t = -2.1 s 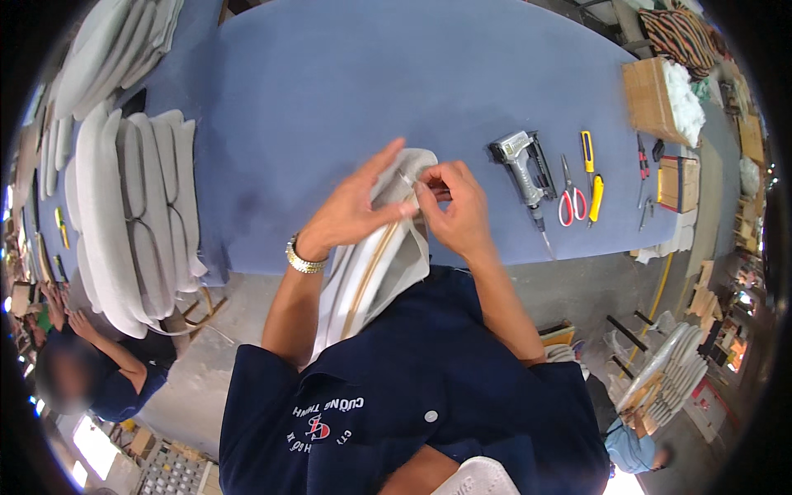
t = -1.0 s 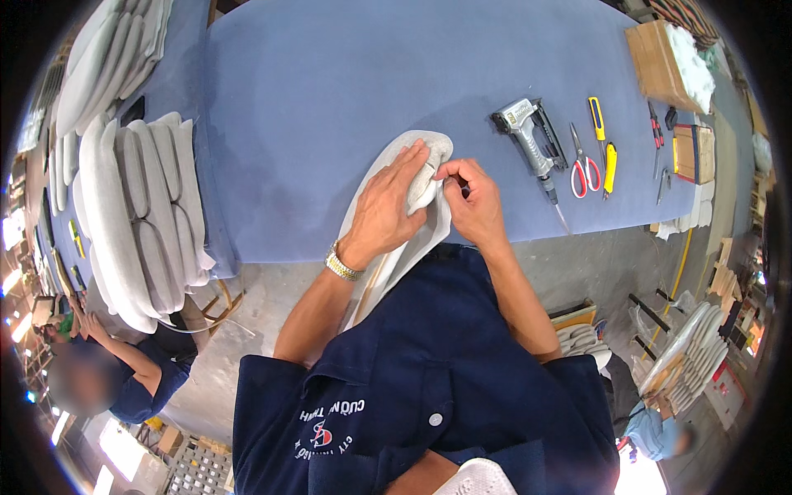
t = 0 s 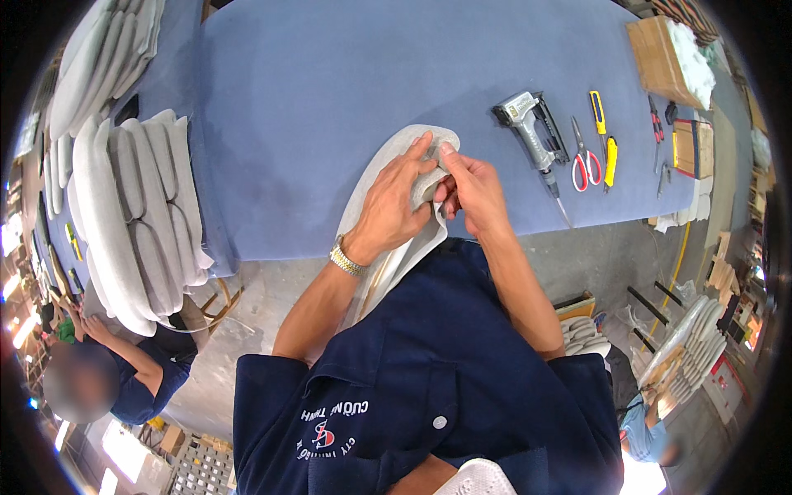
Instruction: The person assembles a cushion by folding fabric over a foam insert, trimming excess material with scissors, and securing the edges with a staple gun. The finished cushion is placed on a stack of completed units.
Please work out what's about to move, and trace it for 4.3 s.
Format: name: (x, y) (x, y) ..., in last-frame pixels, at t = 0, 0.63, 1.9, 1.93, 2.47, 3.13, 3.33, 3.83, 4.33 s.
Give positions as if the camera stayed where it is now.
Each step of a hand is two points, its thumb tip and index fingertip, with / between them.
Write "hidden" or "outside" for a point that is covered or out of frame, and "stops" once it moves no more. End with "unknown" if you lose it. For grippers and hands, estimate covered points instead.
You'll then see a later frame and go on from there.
grey fabric-covered cushion: (390, 220) (429, 197) (425, 192) (426, 190) (422, 181) (434, 194) (430, 197) (439, 190) (442, 177)
silver pneumatic staple gun: (531, 129) (531, 129) (531, 129) (531, 129) (531, 129) (531, 129) (527, 126) (559, 187) (539, 191)
left hand: (423, 199)/(432, 163) (477, 177)/(500, 119) (521, 86)/(520, 76) (520, 87)/(518, 76) (480, 112)/(479, 97) (483, 150)/(480, 103) (485, 151)/(478, 106) (491, 162)/(486, 114) (480, 168)/(493, 117)
right hand: (444, 145)/(436, 173) (501, 144)/(499, 170) (471, 150)/(473, 177) (471, 149)/(473, 177) (465, 140)/(461, 160) (508, 144)/(519, 136) (512, 136)/(531, 111) (536, 195)/(549, 166) (522, 209)/(532, 167)

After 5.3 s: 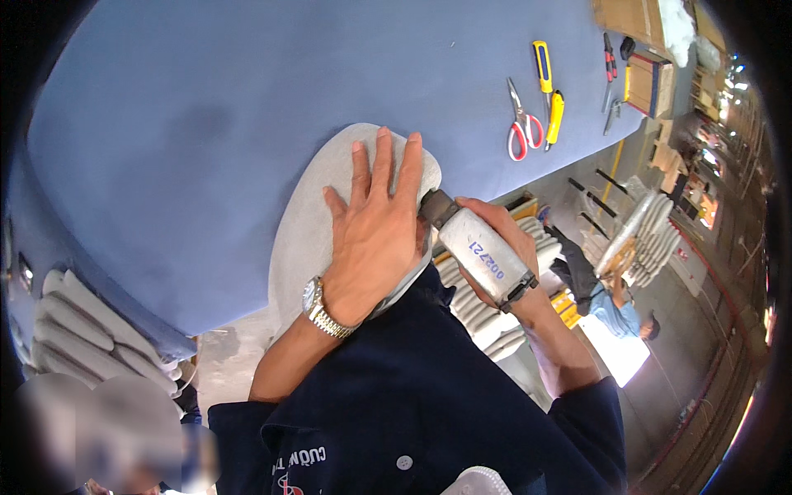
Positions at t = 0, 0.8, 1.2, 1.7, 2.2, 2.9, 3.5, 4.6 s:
grey fabric-covered cushion: (346, 229) (351, 230) (347, 226) (356, 265) (337, 271) outside (209, 389) (252, 457)
silver pneumatic staple gun: (479, 251) (464, 261) (462, 256) (502, 179) (441, 129) (451, 127) stops
red and white scissors: (522, 125) (522, 125) (522, 125) (522, 125) (522, 125) (488, 128) (458, 328) (350, 463)
left hand: (412, 220)/(409, 142) (384, 216)/(386, 139) (399, 213)/(388, 133) (404, 206)/(379, 130) (406, 156)/(380, 178) unknown
right hand: (455, 258)/(462, 201) (445, 270)/(447, 213) (442, 274)/(442, 204) (482, 192)/(506, 149) (466, 150)/(477, 131) (476, 130)/(489, 119) (423, 323)/(416, 275) (339, 430)/(311, 412)

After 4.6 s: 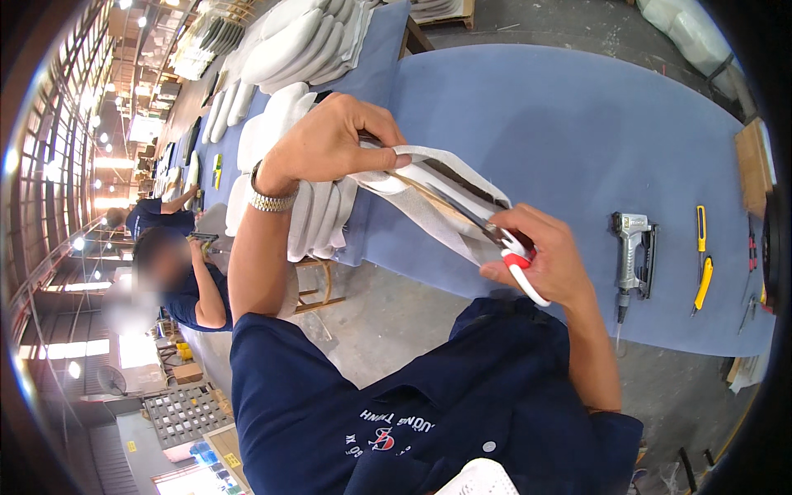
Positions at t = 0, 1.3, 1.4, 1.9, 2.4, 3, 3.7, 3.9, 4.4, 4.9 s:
grey fabric-covered cushion: (433, 198) (427, 194) (426, 193) (428, 191) (429, 188) (426, 183) (431, 187) (431, 185) (426, 181) (424, 180)
red and white scissors: (495, 241) (456, 220) (458, 221) (455, 220) (458, 216) (465, 218) (452, 214) stops
left hand: (393, 162)/(394, 158) (391, 167)/(394, 160) (391, 167)/(395, 161) (403, 161)/(399, 158) (400, 156)/(400, 152) (404, 151)/(403, 148) (396, 155)/(400, 153) (396, 154)/(401, 153) (394, 149)/(396, 148) (401, 144)/(400, 144)
right hand: (478, 275)/(494, 226) (438, 256)/(455, 218) (440, 261)/(457, 221) (435, 254)/(453, 217) (439, 254)/(458, 218) (444, 255)/(463, 216) (430, 245)/(451, 212) (430, 243)/(451, 213) (432, 253)/(451, 214) (434, 249)/(453, 214)

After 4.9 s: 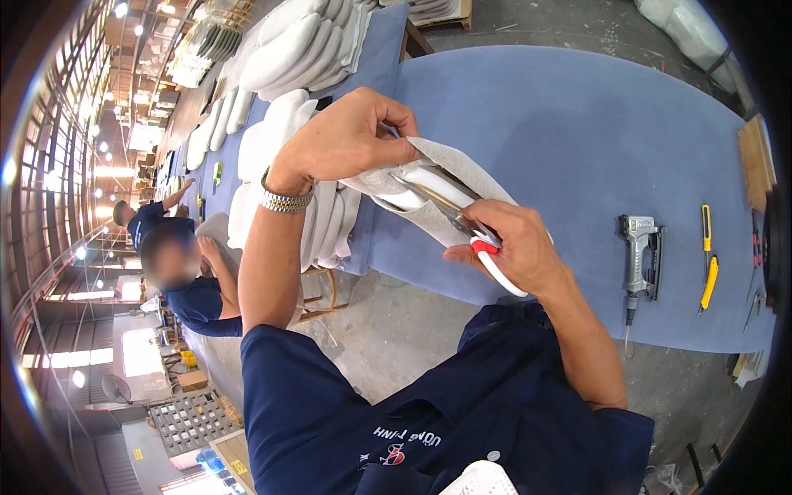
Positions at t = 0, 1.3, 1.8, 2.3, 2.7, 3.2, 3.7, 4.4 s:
grey fabric-covered cushion: (433, 191) (445, 190) (463, 173) (459, 182) (463, 187) (441, 200) (425, 198) (427, 194)
red and white scissors: (469, 228) (591, 232) stops
left hand: (409, 154)/(407, 154) (460, 90)/(457, 107) (447, 40)/(450, 64) (439, 43)/(440, 73) (421, 60)/(433, 90) (370, 85)/(398, 90) (363, 85)/(398, 112) (379, 102)/(397, 124)
right hand: (445, 262)/(463, 225) (452, 160)/(450, 136) (508, 113)/(497, 93) (455, 130)/(456, 111) (451, 133)/(451, 109) (434, 154)/(423, 137) (435, 190)/(415, 173) (431, 165)/(432, 158)

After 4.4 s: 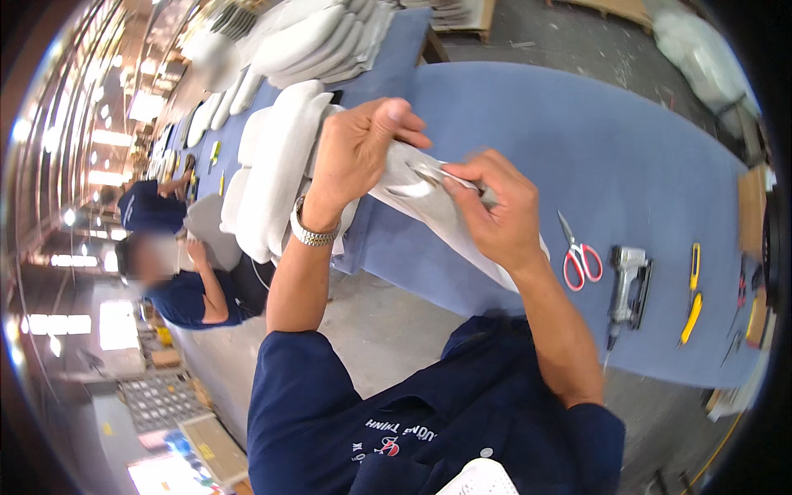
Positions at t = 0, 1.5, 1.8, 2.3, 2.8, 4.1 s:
grey fabric-covered cushion: (443, 208) (509, 266) (525, 284) (518, 285) (504, 262) (527, 265)
left hand: (412, 109)/(422, 133) (507, 331)/(475, 317) (533, 332)/(509, 318) (515, 326)/(488, 318) (484, 329)/(473, 321) (563, 292)/(550, 257)
right hand: (450, 180)/(453, 172) (516, 321)/(522, 321) (537, 305)/(538, 338) (510, 306)/(528, 322) (482, 315)/(496, 322) (495, 374)/(495, 369)

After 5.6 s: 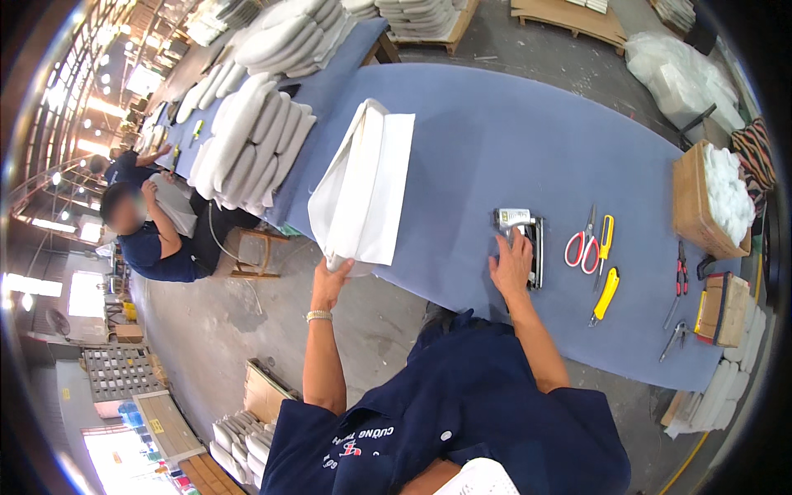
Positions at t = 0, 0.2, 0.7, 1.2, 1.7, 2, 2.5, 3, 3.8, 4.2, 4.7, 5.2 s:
grey fabric-covered cushion: (363, 186) (359, 194) (426, 241) (426, 247) (435, 129) (462, 179) (466, 204) (473, 199) (475, 189) (473, 185) (458, 170) (451, 166)
silver pneumatic staple gun: (521, 241) (524, 241) (562, 237) (553, 242) stops
left hand: (353, 260)/(345, 253) (358, 274)/(350, 267) (364, 314)/(364, 282) (365, 324)/(369, 290) (390, 259)/(318, 245) (436, 262)/(410, 236) (446, 267)/(422, 247) (447, 275)/(428, 253) (438, 267)/(421, 243) (437, 265)/(419, 241) (421, 244)/(412, 217) (419, 233)/(417, 207)
right hand: (498, 256)/(502, 236) (510, 254)/(508, 236) (547, 237)/(549, 230) (481, 193)/(487, 194) (378, 203)/(343, 186) (417, 260)/(407, 251) (456, 259)/(450, 252) (443, 256)/(455, 251) (429, 247)/(439, 245) (427, 244)/(438, 242) (412, 218)/(423, 217) (416, 209)/(424, 213)

